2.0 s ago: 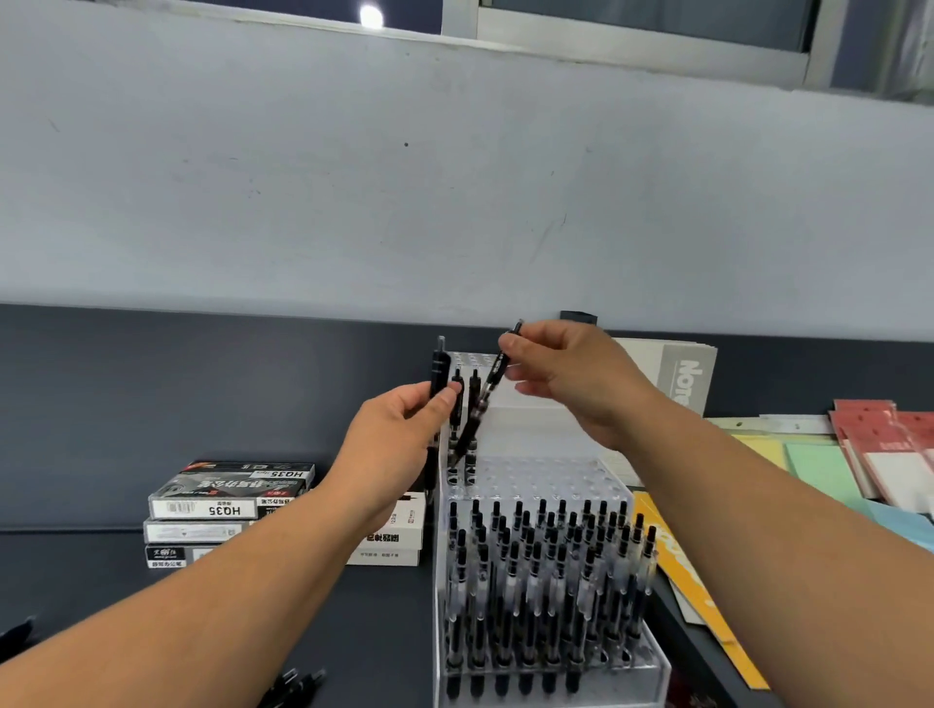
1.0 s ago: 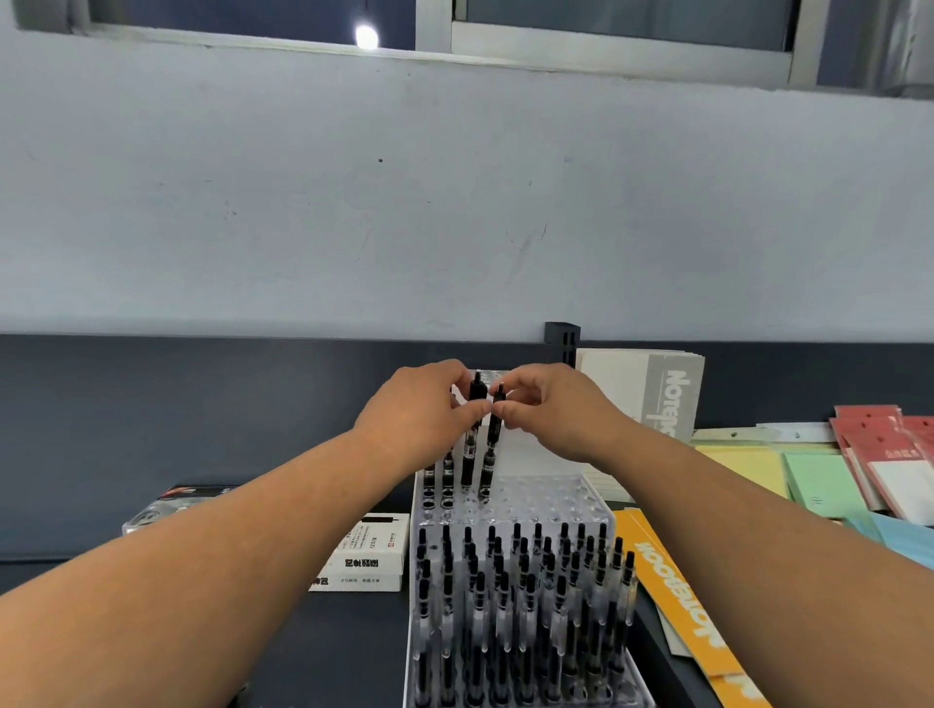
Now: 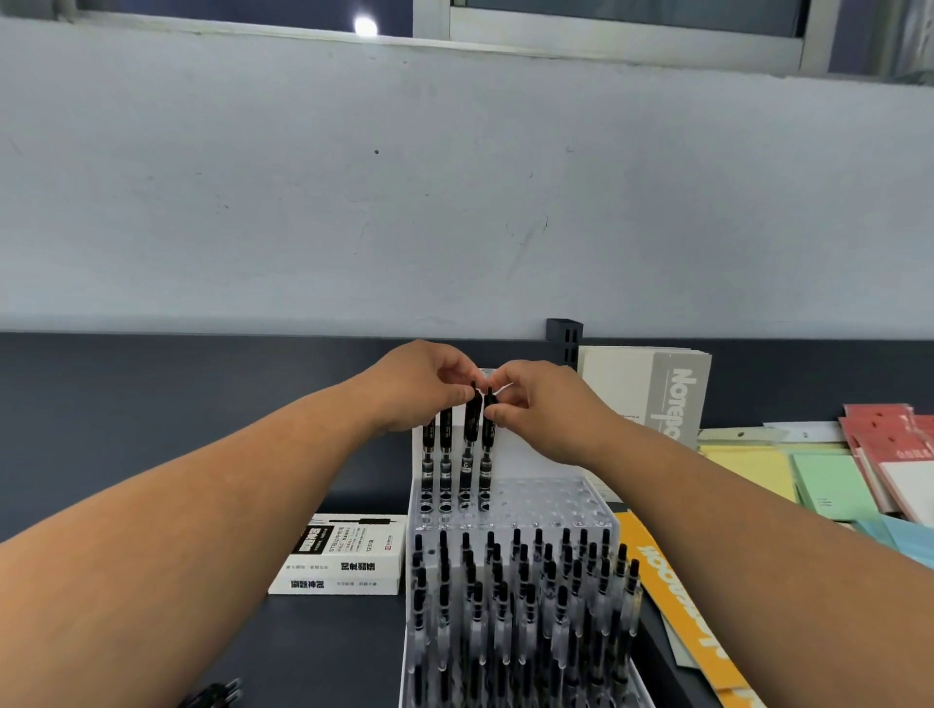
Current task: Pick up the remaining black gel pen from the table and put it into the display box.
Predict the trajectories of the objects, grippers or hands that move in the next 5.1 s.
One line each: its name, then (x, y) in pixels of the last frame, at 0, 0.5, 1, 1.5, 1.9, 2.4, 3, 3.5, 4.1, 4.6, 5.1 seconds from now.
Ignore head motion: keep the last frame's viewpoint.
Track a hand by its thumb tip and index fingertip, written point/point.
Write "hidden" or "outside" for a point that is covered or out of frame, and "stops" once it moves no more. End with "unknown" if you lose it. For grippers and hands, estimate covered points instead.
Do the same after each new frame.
black gel pen: hidden hidden hidden hidden hidden hidden outside outside outside (205, 488) (544, 414)
black gel pen: hidden hidden hidden hidden hidden hidden outside outside (82, 615) (276, 481) (448, 415)
black gel pen: hidden hidden hidden hidden hidden hidden outside outside outside (215, 409) (390, 361)
left hand: (476, 389)/(487, 385) (478, 392)/(478, 383) (476, 392)/(480, 381) (410, 389)/(401, 354) (156, 508)/(161, 452) outside outside outside (32, 557)/(58, 568) (261, 406)/(274, 417) (436, 351)/(431, 359)
right hand: (486, 408)/(480, 390) (482, 408)/(484, 386) (485, 407)/(486, 391) (443, 376)/(456, 348) (147, 511)/(209, 449) outside/(62, 663) outside/(73, 674) (31, 697)/outside (64, 626)/(104, 593) (327, 427)/(351, 413) (554, 360)/(555, 378)

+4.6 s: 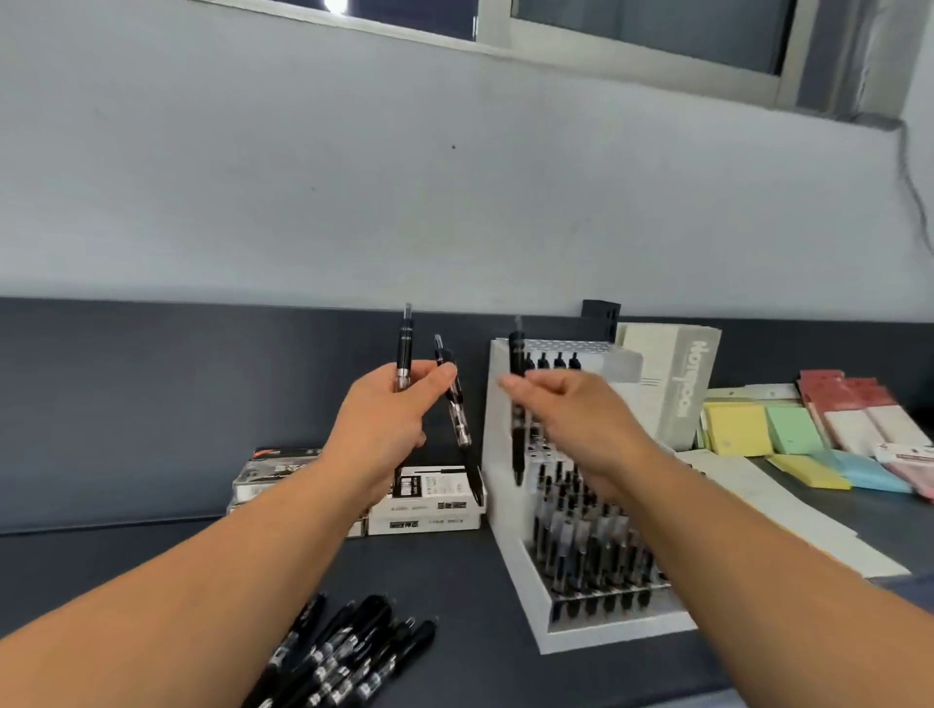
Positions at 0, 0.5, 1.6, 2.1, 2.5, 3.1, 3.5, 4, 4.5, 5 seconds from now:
black gel pen: (518, 404) (642, 364) (585, 406) stops
black gel pen: (460, 420) (569, 371) (568, 365) (614, 382) (613, 372) (609, 396) (610, 399) (613, 399) (612, 391) (615, 399)
black gel pen: (404, 365) (538, 328) (545, 329) (591, 322) (590, 336) (610, 378) (614, 385) (608, 401) (617, 397) (626, 401)
left hand: (448, 362)/(448, 372) (565, 321)/(560, 327) (569, 324)/(562, 327) (618, 326)/(610, 328) (593, 322)/(593, 330) (614, 359)/(598, 344) (618, 367)/(610, 345) (617, 357)/(612, 351) (613, 355)/(619, 349) (636, 356)/(633, 362)
right hand: (503, 377)/(504, 369) (638, 330)/(631, 345) (582, 386)/(588, 371) (610, 374)/(598, 364) (613, 354)/(615, 346) (606, 384)/(614, 377) (605, 385)/(616, 381) (611, 375)/(613, 383) (614, 364)/(611, 359) (613, 370)/(613, 364)

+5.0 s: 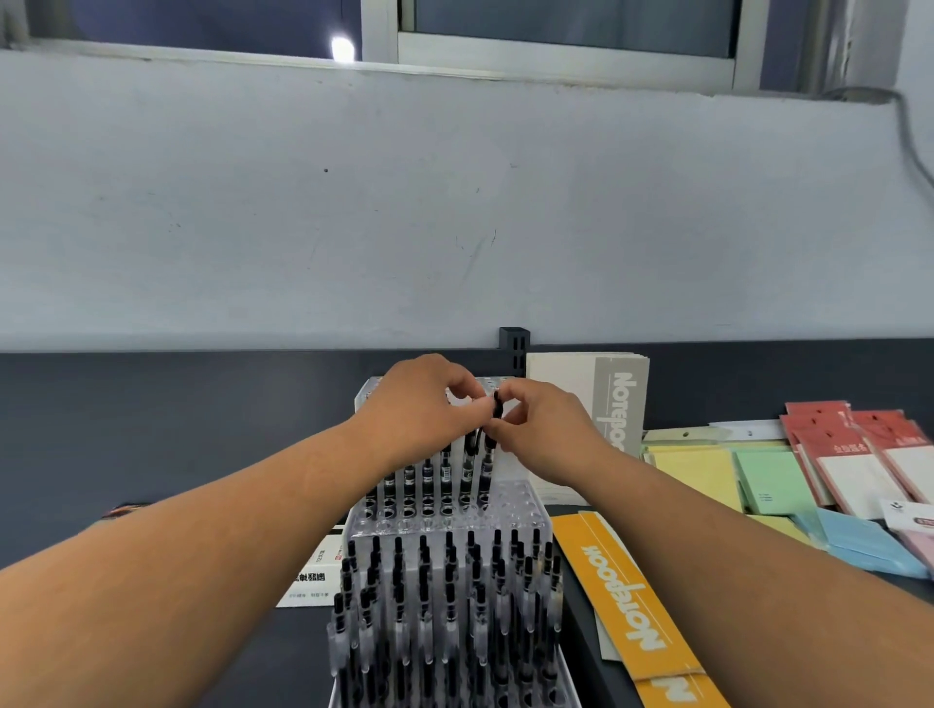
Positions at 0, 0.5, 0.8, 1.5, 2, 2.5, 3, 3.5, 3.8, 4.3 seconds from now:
black gel pen: (468, 457) (465, 450) (464, 450) (463, 452) (462, 452) (432, 459) stops
left hand: (490, 398)/(489, 405) (478, 394)/(476, 386) (475, 396)/(475, 388) (477, 407)/(478, 386) (470, 412)/(469, 380) (249, 413)/(252, 391) outside outside outside outside
right hand: (479, 414)/(484, 407) (470, 418)/(486, 409) (469, 416)/(493, 410) (469, 432)/(474, 385) (469, 436)/(486, 404) (276, 429)/(290, 380) outside/(64, 663) outside/(49, 661) outside/(65, 648) outside

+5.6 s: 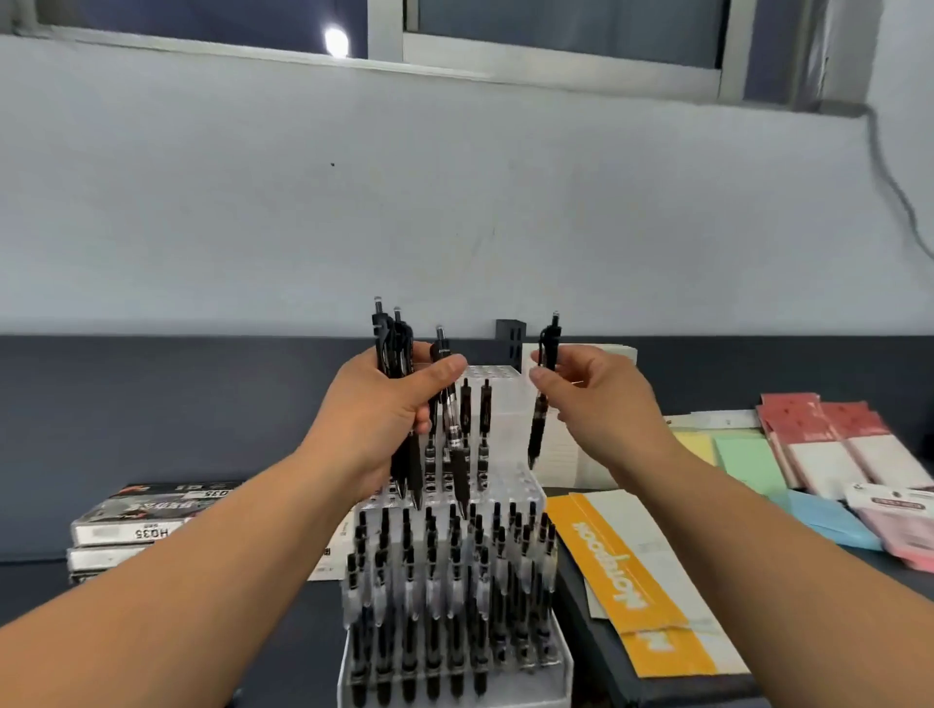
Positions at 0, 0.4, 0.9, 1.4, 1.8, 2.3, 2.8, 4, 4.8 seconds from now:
black gel pen: (543, 391) (511, 398) (497, 431) (500, 432) (501, 433) (497, 431) stops
black gel pen: (452, 420) (450, 403) (446, 412) (458, 411) (468, 408) (496, 411) (539, 405) (518, 426) (518, 426)
black gel pen: (407, 406) (413, 392) (411, 401) (422, 402) (432, 399) (460, 400) (474, 427) (476, 407) (542, 409)
black gel pen: (388, 391) (396, 385) (396, 394) (405, 393) (416, 390) (445, 390) (462, 413) (460, 405) (502, 411)
left hand: (460, 358)/(437, 355) (460, 351)/(438, 350) (458, 361)/(436, 360) (470, 363)/(451, 361) (481, 360)/(461, 359) (509, 360)/(491, 359) (504, 369)/(498, 381) (482, 361)/(493, 357) (518, 366)/(523, 367)
right hand: (533, 361)/(535, 349) (506, 383)/(506, 360) (489, 409)/(497, 406) (494, 412)/(511, 417) (486, 416)/(502, 421) (485, 409)/(481, 403) (529, 373)/(525, 377) (510, 391)/(514, 377) (534, 385)/(536, 387)

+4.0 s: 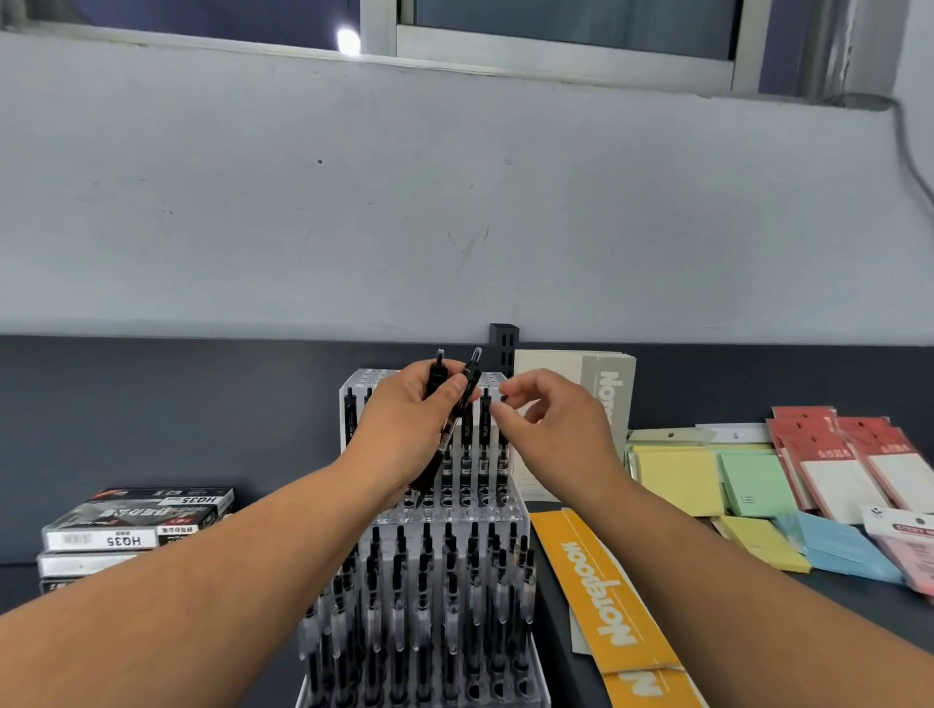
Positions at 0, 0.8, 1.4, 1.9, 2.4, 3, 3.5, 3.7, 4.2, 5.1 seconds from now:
black gel pen: (451, 419) (525, 421) (514, 439) (510, 449) (509, 454) (504, 445) stops
black gel pen: (435, 416) (482, 423) (486, 445) stops
left hand: (460, 369)/(472, 365) (499, 375)/(506, 376) (515, 416)/(504, 396) (495, 403)/(492, 380) (496, 410)/(501, 384) (462, 408)/(449, 354) (193, 453)/(178, 387) (44, 535)/(49, 464) outside outside
right hand: (491, 401)/(496, 387) (518, 396)/(521, 397) (500, 422)/(513, 427) (502, 424)/(508, 429) (498, 428)/(512, 429) (483, 414)/(507, 363) (168, 454)/(221, 378) (34, 551)/(108, 470) outside/(65, 653) outside

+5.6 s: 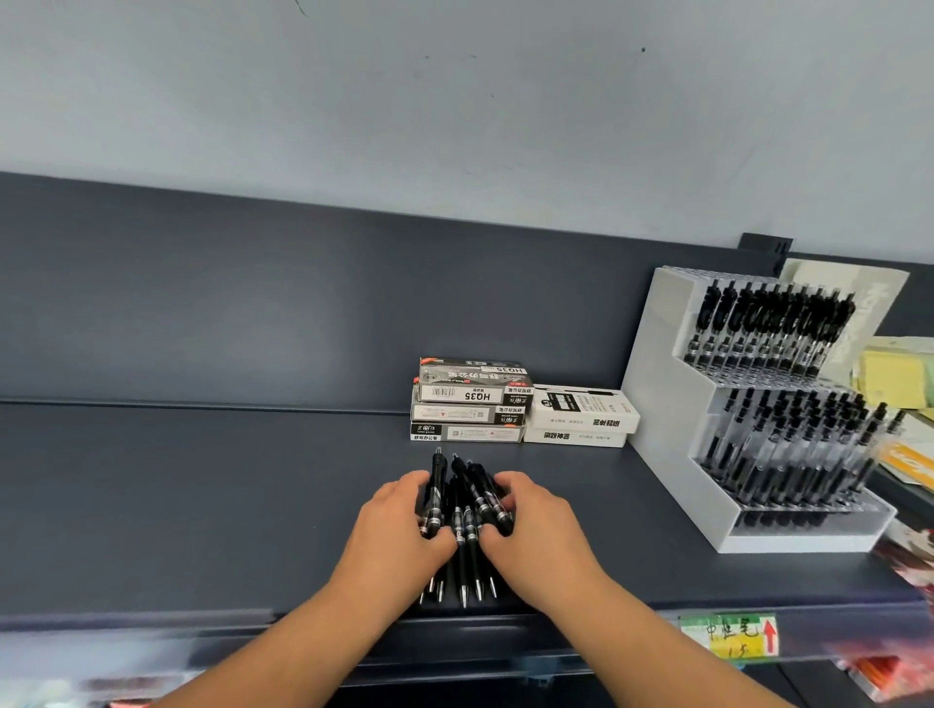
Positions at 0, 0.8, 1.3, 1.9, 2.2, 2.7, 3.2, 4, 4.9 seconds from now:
black gel pen: (495, 501) (554, 430) (714, 394) (815, 350) (845, 297) (805, 327) (808, 332) (811, 329) (855, 330)
black gel pen: (479, 496) (536, 420) (697, 379) (784, 338) (782, 321) (805, 321) (787, 326) (803, 316) (824, 327)
bunch of black gel pens: (435, 514) (482, 397) (660, 305) (772, 273) (774, 265) (802, 264) (786, 269) (802, 257) (827, 266)
left hand: (449, 521)/(434, 462) (529, 414)/(516, 400) (695, 332)/(663, 269) (782, 300)/(779, 292) (790, 285)/(780, 272) (818, 286)/(803, 277) (803, 293)/(786, 281) (815, 281)/(811, 267) (845, 293)/(837, 271)
right hand: (485, 519)/(487, 471) (557, 458)/(546, 428) (704, 401)/(696, 380) (805, 333)/(783, 336) (841, 292)/(832, 284) (797, 317)/(803, 327) (801, 291)/(812, 301) (813, 295)/(804, 277) (836, 258)/(815, 272)

